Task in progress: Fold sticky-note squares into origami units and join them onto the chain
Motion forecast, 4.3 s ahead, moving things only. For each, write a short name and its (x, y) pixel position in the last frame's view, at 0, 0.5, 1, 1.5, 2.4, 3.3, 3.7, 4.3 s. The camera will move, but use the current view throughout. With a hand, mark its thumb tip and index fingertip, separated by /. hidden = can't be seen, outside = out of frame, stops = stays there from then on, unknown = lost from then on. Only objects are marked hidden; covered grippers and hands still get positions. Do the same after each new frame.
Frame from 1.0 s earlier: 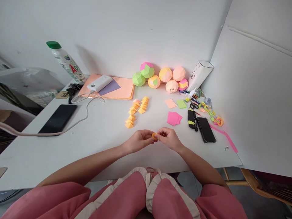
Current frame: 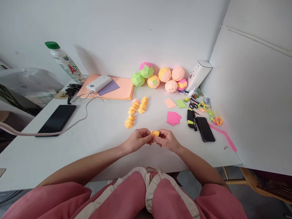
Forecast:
orange folded origami unit: (155, 134) (155, 134) (153, 135) (154, 141) (155, 143) (154, 138) (155, 141) (154, 141)
left hand: (155, 135)/(151, 139) (155, 135)/(151, 140) (149, 136)/(151, 136) (146, 143)/(151, 143) (148, 145)/(155, 145) (154, 136)/(153, 140) (155, 140)/(153, 143) (154, 138)/(152, 142)
right hand: (154, 138)/(156, 139) (158, 139)/(158, 141) (159, 134)/(156, 135) (157, 139)/(156, 137) stops

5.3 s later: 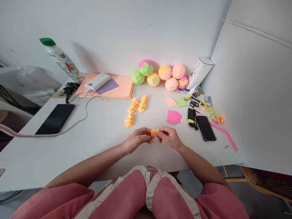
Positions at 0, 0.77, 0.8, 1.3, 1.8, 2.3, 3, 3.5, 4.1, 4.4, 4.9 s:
orange folded origami unit: (154, 132) (152, 135) (152, 135) (153, 134) (153, 133) (154, 136) (156, 139) (155, 139) (154, 135) (154, 139) (153, 140)
left hand: (152, 137)/(152, 135) (153, 133)/(153, 135) (153, 133)/(153, 135) (153, 137)/(157, 134) (153, 136)/(156, 132) (153, 140)/(157, 135) (154, 143)/(159, 136) (154, 142)/(157, 133) (154, 135)/(152, 139) (154, 134)/(152, 137) (154, 134)/(153, 137)
right hand: (158, 133)/(157, 135) (156, 138)/(153, 138) (156, 138)/(153, 138) (155, 139)/(155, 139) (156, 136)/(157, 134) (155, 142)/(156, 141) (159, 144)/(156, 142) (157, 141)/(157, 137) (156, 136)/(158, 138) (154, 140)/(159, 145) (156, 139)/(154, 137)

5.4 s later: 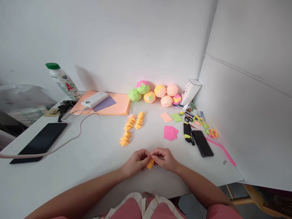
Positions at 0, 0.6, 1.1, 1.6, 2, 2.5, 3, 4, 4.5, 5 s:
orange folded origami unit: (151, 163) (150, 153) (150, 152) (151, 152) (151, 152) (150, 150) (149, 149) (153, 157) (152, 154) (152, 153)
left hand: (153, 156)/(150, 159) (150, 151)/(148, 150) (149, 151)/(148, 150) (150, 154)/(150, 151) (150, 154)/(150, 153) (151, 155)/(148, 159) (151, 153)/(146, 157) (149, 163)/(150, 164) (150, 160)/(148, 161) (151, 157)/(148, 158)
right hand: (153, 158)/(150, 158) (154, 152)/(152, 151) (152, 157)/(149, 155) (152, 156)/(151, 157) (152, 156)/(154, 157) (153, 154)/(154, 153) (151, 154)/(152, 155) (155, 162)/(155, 163) (155, 160)/(156, 160) (153, 158)/(156, 161)

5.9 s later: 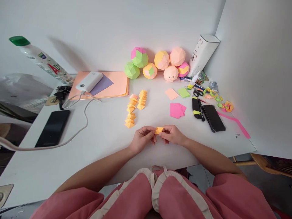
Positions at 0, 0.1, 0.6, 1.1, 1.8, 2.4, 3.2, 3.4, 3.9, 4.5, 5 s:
orange folded origami unit: (159, 130) (159, 131) (160, 131) (155, 129) (157, 136) (158, 137) (158, 138) (156, 137) (158, 133) stops
left hand: (157, 132)/(156, 131) (156, 131)/(155, 127) (157, 133)/(158, 128) (153, 131)/(154, 126) (158, 134)/(158, 129) (159, 137)/(159, 130) (160, 136)/(156, 139) (158, 132)/(153, 136) (157, 129)/(157, 137) (158, 130)/(158, 133) (154, 127)/(154, 131)
right hand: (160, 134)/(163, 137) (160, 134)/(163, 137) (159, 136)/(160, 136) (166, 132)/(165, 132) (159, 137)/(159, 137) (159, 135)/(161, 135) (158, 139)/(163, 141) (158, 137)/(161, 140) (160, 133)/(160, 132) stops

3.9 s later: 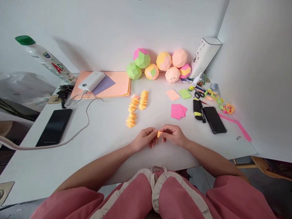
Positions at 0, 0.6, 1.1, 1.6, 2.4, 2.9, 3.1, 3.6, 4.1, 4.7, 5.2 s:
orange folded origami unit: (159, 134) (158, 131) (158, 133) (158, 132) (157, 131) (155, 121) (146, 113) (143, 110) stops
left hand: (158, 130)/(157, 137) (159, 131)/(159, 134) (155, 127)/(155, 131) (156, 129)/(154, 130) (156, 129)/(156, 129) (167, 155)/(167, 134) (165, 165)/(169, 137) unknown
right hand: (161, 134)/(161, 133) (161, 133)/(160, 131) (162, 132)/(161, 132) (162, 131)/(162, 133) (161, 132)/(162, 134) (159, 121)/(161, 123) (150, 113)/(151, 114) (147, 109)/(146, 111) stops

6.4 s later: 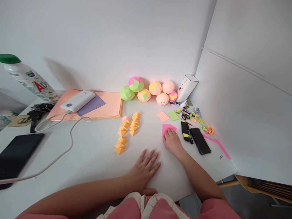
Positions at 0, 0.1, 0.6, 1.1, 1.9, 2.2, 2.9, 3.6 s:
pink sticky-note square: (168, 130) (168, 130) (167, 131) (167, 130) (159, 140) (154, 148) (150, 148) (150, 146)
right hand: (164, 137)/(165, 132) (164, 137)/(165, 132) (163, 136)/(164, 132) (163, 136)/(164, 132) (163, 139)/(162, 137) (159, 140)/(159, 145) (151, 155)/(151, 155) (154, 150)/(156, 153)

